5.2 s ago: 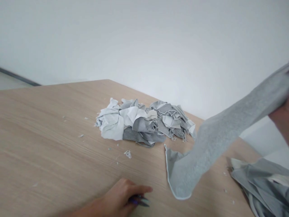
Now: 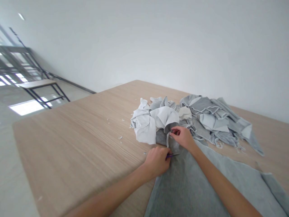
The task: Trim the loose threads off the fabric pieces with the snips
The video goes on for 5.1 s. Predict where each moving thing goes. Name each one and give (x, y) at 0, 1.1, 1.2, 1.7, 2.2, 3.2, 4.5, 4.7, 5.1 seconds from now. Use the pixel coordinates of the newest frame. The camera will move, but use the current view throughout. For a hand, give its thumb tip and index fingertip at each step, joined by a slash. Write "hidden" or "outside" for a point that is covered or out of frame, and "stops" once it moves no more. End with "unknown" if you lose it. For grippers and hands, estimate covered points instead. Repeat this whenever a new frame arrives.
large grey hemmed fabric piece: (203, 190) (204, 188) (204, 188) (205, 189) (207, 188) (207, 183) (209, 180) (212, 182) (214, 180)
purple thread snips: (171, 156) (168, 140) (168, 141) (170, 144) (170, 145) (168, 153) (168, 151) stops
left hand: (168, 157)/(171, 156) (174, 140)/(171, 140) (174, 140)/(172, 140) (175, 143)/(178, 138) (179, 144)/(176, 134) (176, 151)/(177, 143) (175, 150)/(175, 144) (177, 150)/(178, 145) (175, 147)/(175, 142)
right hand: (169, 130)/(171, 129) (177, 138)/(176, 133) (178, 138)/(176, 133) (179, 139)/(177, 138) (183, 139)/(179, 139) (178, 148)/(179, 149) (183, 152)/(177, 151) (182, 155)/(179, 152) (181, 144)/(183, 146)

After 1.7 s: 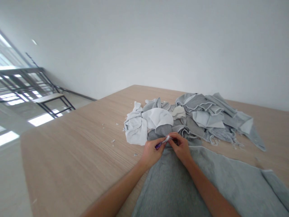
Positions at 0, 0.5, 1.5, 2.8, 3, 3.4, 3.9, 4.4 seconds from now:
large grey hemmed fabric piece: (194, 190) (196, 189) (195, 184) (195, 180) (199, 181) (199, 180) (190, 177) (189, 172)
purple thread snips: (160, 145) (158, 146) (155, 154) (154, 152) (155, 152) (154, 151) (152, 151) (156, 153)
left hand: (165, 143)/(168, 139) (166, 144)/(166, 134) (163, 151)/(165, 143) (162, 150)/(163, 145) (163, 151)/(165, 145) (160, 148)/(162, 142) (159, 149)/(161, 142) (158, 154)/(162, 145)
right hand: (168, 139)/(167, 138) (171, 139)/(169, 140) (166, 149)/(168, 149) (169, 152)/(165, 151) (168, 154)/(166, 152) (167, 144)/(170, 146) (162, 148)/(163, 150) (162, 151)/(162, 153)

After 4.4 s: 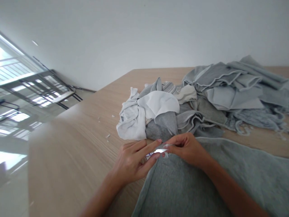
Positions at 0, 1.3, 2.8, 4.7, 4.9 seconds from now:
large grey hemmed fabric piece: (203, 186) (204, 196) (213, 208) outside outside
purple thread snips: (154, 154) (162, 150) (150, 149) (153, 144) (154, 143)
left hand: (156, 154)/(161, 142) (161, 157)/(162, 143) (161, 150)/(161, 141) (169, 147)/(166, 143) (168, 146)/(165, 142)
right hand: (162, 151)/(162, 153) (163, 159)/(165, 157) (162, 154)/(163, 153) unknown

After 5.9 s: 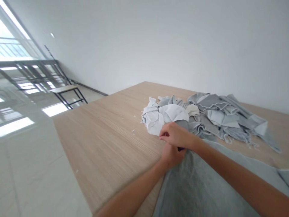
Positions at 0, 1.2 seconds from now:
large grey hemmed fabric piece: (210, 188) (225, 201)
purple thread snips: (181, 149) (177, 135)
left hand: (186, 146)/(184, 140) (187, 136)/(184, 139)
right hand: (163, 137)/(163, 142) (279, 161)/(271, 156)

